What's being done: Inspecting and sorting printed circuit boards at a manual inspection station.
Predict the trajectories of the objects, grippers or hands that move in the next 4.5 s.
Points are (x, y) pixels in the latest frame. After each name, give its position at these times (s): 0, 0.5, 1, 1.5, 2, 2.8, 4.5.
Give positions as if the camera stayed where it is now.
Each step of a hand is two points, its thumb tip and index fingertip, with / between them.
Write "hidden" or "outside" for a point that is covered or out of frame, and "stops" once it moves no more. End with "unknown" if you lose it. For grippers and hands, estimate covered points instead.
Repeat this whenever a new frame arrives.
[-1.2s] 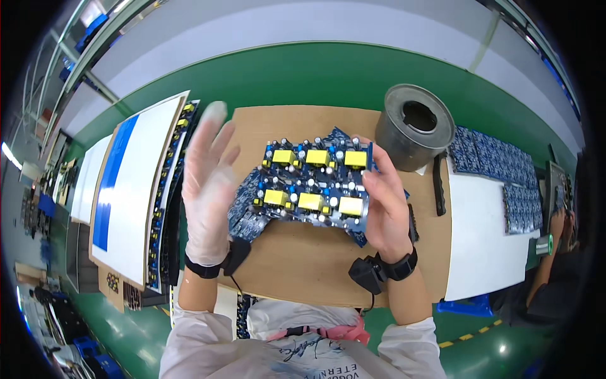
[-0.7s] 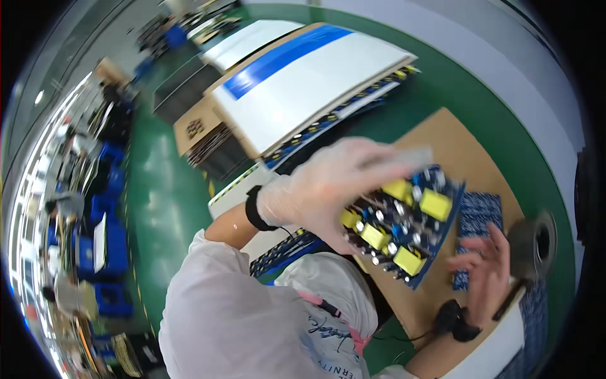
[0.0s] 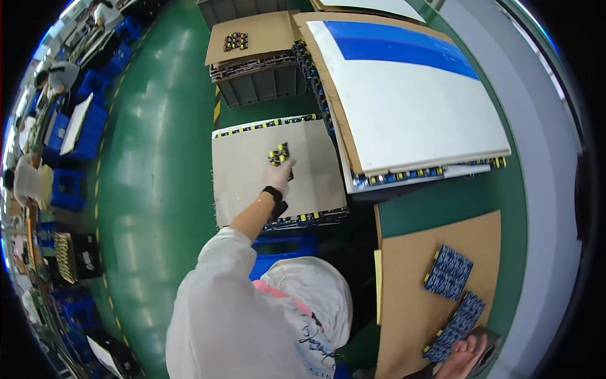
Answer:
blue circuit board panel with yellow transformers: (280, 157) (313, 134) (316, 137) hidden hidden hidden hidden
blue circuit board panel with yellow transformers: (449, 272) (449, 272) (449, 272) (449, 272) (449, 272) (442, 279) (467, 324)
left hand: (293, 159)/(290, 159) (327, 142)/(308, 137) (321, 158)/(309, 141) (305, 151)/(299, 146) (288, 151)/(291, 146) (354, 230)/(356, 229) (484, 290)/(481, 297)
right hand: (481, 358)/(487, 334) (473, 371)/(476, 355) (466, 369)/(470, 354) (468, 358)/(471, 346) (444, 311)/(455, 303) (448, 295)/(446, 300) (468, 354)/(472, 337)

